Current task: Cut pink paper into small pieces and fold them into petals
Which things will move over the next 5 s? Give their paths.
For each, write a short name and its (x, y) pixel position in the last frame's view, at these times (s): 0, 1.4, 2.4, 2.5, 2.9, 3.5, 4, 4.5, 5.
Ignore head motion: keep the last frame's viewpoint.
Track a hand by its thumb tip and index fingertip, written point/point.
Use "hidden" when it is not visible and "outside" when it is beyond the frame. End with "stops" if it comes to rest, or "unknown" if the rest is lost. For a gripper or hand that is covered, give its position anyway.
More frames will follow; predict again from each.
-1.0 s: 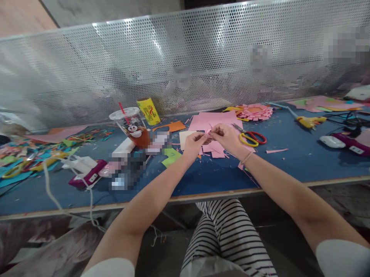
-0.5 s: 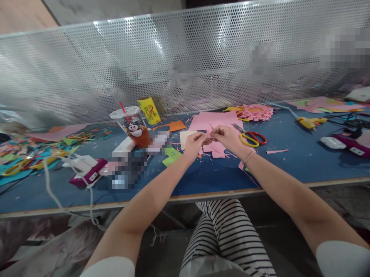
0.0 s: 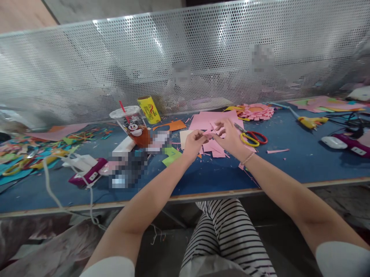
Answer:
right hand: (212, 135)/(213, 126) (214, 137)/(205, 137) (212, 136)/(211, 135) (212, 136)/(212, 134) (212, 135)/(214, 130) (212, 134)/(212, 132) stops

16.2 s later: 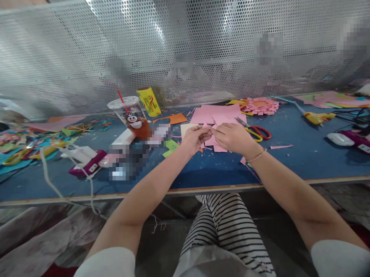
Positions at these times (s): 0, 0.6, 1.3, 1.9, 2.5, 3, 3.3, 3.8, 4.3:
right hand: (216, 137)/(212, 136) (215, 132)/(216, 135) (217, 127)/(217, 133) (217, 128)/(213, 130) (218, 128)/(216, 127) stops

